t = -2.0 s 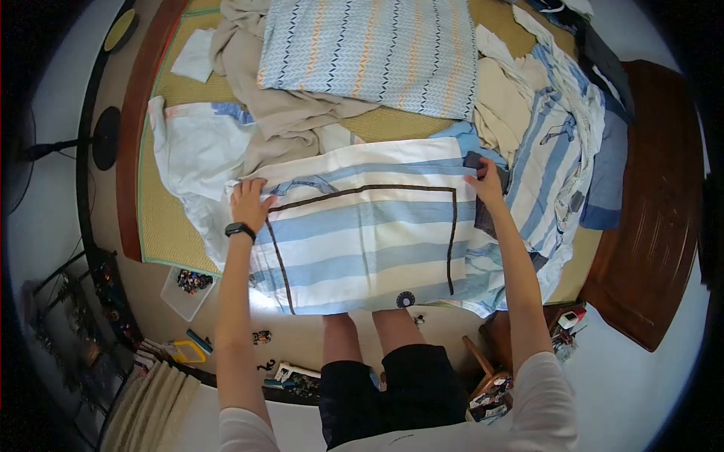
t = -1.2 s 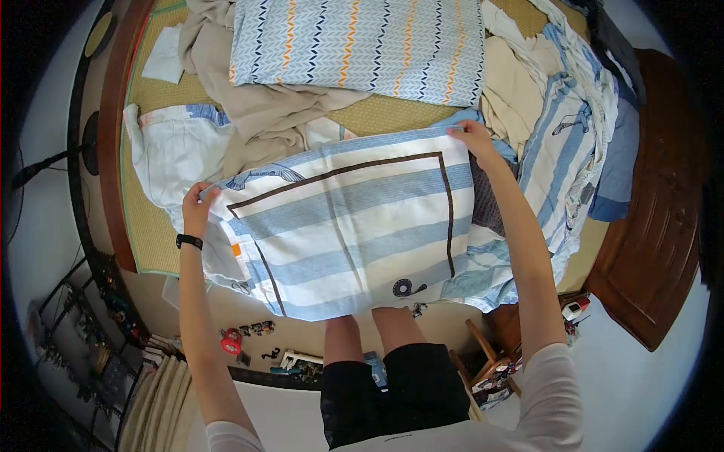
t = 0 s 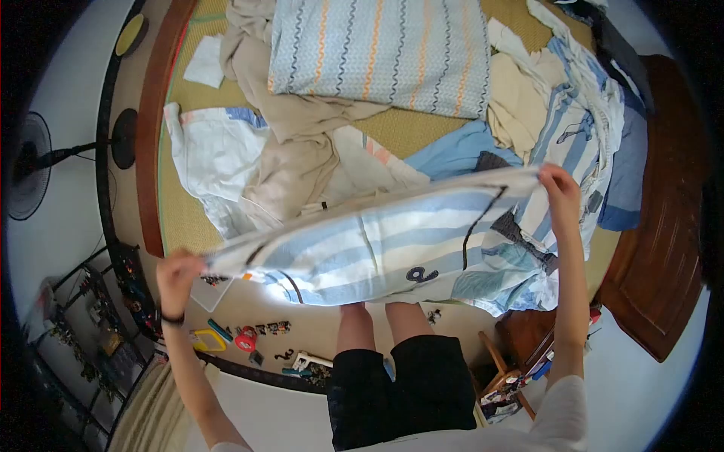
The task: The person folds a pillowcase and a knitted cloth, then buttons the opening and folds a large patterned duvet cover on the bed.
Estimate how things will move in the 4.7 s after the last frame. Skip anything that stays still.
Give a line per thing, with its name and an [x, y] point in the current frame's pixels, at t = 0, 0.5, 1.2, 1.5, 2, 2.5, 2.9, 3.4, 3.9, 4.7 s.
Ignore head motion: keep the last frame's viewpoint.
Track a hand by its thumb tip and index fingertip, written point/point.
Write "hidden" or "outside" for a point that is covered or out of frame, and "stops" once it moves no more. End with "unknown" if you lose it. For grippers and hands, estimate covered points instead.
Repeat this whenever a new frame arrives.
striped nautical pillowcase with brown border: [376, 243] outside [384, 247] [385, 260] [384, 245] [415, 244] [439, 252] [572, 390] [520, 210] [463, 238]
left hand: [200, 267]/[199, 264] [114, 424]/[116, 424] [289, 337]/[291, 334] [301, 341]/[303, 341] [363, 265]/[365, 244] [442, 199]/[447, 181] [483, 208]/[471, 197] outside [507, 98]/[500, 92] [390, 252]/[392, 246]
right hand: [543, 177]/[543, 171] [670, 317]/[669, 314] [497, 302]/[496, 300] [489, 311]/[488, 309] [476, 278]/[482, 279] [472, 292]/[473, 296] [473, 311]/[472, 309] [601, 405]/[589, 405] [595, 181]/[595, 178] [497, 282]/[494, 277]

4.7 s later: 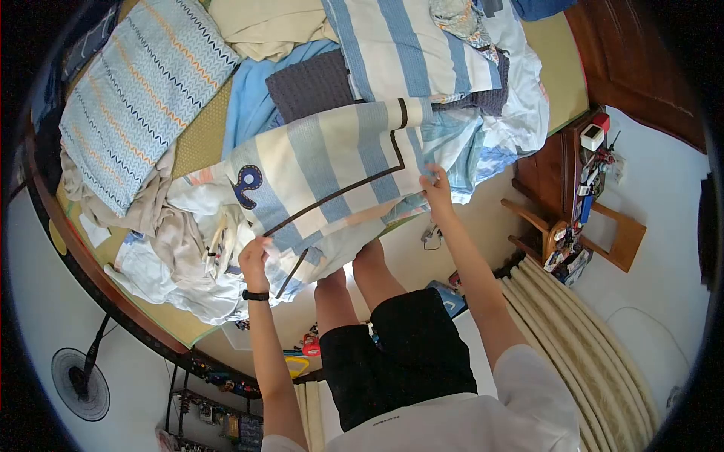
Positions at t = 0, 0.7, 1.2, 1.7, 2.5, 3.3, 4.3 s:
striped nautical pillowcase with brown border: [330, 169] [329, 170] [339, 177] [339, 180] [309, 276] [333, 219] [292, 260]
left hand: [266, 247]/[265, 240] [278, 245]/[273, 250] [276, 252]/[278, 248] [291, 246]/[282, 243] [272, 403]/[249, 381] [201, 239]/[192, 229] [265, 225]/[268, 201]
right hand: [421, 176]/[418, 170] [413, 184]/[422, 187] [435, 197]/[435, 202] [429, 197]/[435, 195] [521, 221]/[511, 184] [389, 167]/[393, 158] [306, 296]/[291, 252]

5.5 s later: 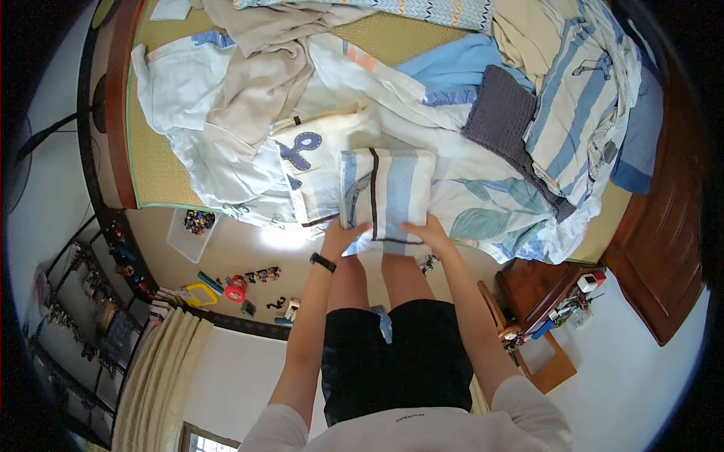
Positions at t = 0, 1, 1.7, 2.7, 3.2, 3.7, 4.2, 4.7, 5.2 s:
striped nautical pillowcase with brown border: [387, 194] [327, 157] [378, 93] hidden hidden hidden hidden hidden hidden
folded cream nautical pillowcase: [311, 162] [330, 230] [394, 227] hidden hidden hidden hidden hidden hidden
dark gray knitted cloth: [503, 122] [503, 122] [503, 122] [503, 122] [503, 122] [503, 122] [506, 118] [504, 209] [355, 152]
left hand: [368, 227]/[359, 221] [317, 206]/[312, 191] [383, 161]/[357, 114] [336, 37]/outside unknown
right hand: [404, 225]/[417, 206] [364, 214]/[378, 184] [513, 195]/[462, 169] unknown

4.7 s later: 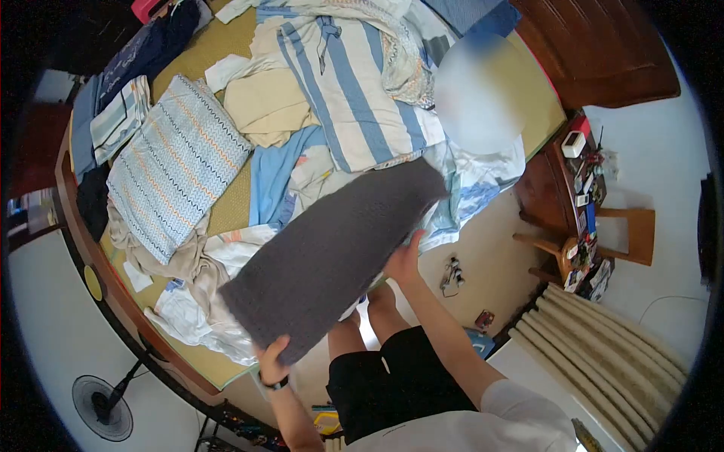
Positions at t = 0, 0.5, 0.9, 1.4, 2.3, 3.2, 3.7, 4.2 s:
dark gray knitted cloth: [334, 254] [266, 291] [260, 295] [273, 295] [310, 282] [275, 306] [193, 286] [143, 194]
left hand: [286, 343]/[263, 313] [229, 374]/[224, 365] [224, 353]/[222, 350] [232, 354]/[229, 347] [324, 271]/[320, 256] [269, 325]/[261, 318] [174, 302]/[168, 288] [227, 315]/[226, 305]
right hand: [418, 230]/[378, 225] [342, 231]/[336, 232] [312, 237]/[320, 224] [326, 239]/[332, 225] [359, 264]/[370, 235] [310, 295]/[318, 277] [221, 262]/[233, 231] [370, 166]/[373, 151]

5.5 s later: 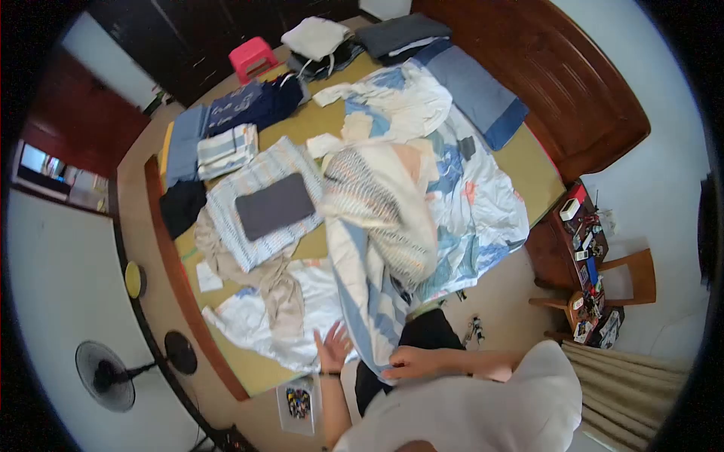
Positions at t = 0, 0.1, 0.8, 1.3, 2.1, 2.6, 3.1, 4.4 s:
large striped and zigzag patterned duvet cover: [379, 243] [355, 296] [313, 318] [296, 298] [292, 305] [291, 343] [276, 340] [326, 330]
left hand: [315, 332]/[340, 325] [321, 321]/[342, 317] [252, 362]/[254, 351] [156, 429]/[155, 430] [335, 296]/[340, 289] [225, 345]/[228, 330] [276, 421]/[278, 418] [295, 353]/[282, 339]
right hand: [385, 377]/[401, 373] [380, 408]/[397, 395] [369, 247]/[364, 232] [579, 83]/[576, 79] [371, 405]/[365, 405] [389, 429]/[373, 432] [386, 301]/[374, 298] [658, 212]/[663, 187]

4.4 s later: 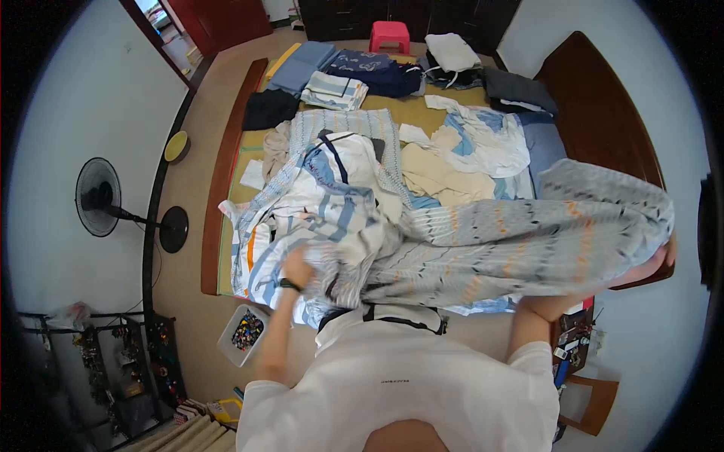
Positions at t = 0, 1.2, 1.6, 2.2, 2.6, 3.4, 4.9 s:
large striped and zigzag patterned duvet cover: [368, 232] [337, 233] [317, 243] [295, 257] [291, 265] [316, 251] [319, 248]
left hand: [302, 262]/[301, 244] [364, 335]/[345, 332] [299, 317]/[301, 309] [272, 346]/[273, 339] [256, 385]/[259, 364] [321, 323]/[313, 312] [199, 333]/[192, 328]
right hand: [642, 246]/[649, 227] [347, 273]/[345, 265] [323, 312]/[310, 300] [305, 332]/[292, 311] [290, 367]/[277, 357] [332, 313]/[320, 302] [442, 231]/[435, 227]

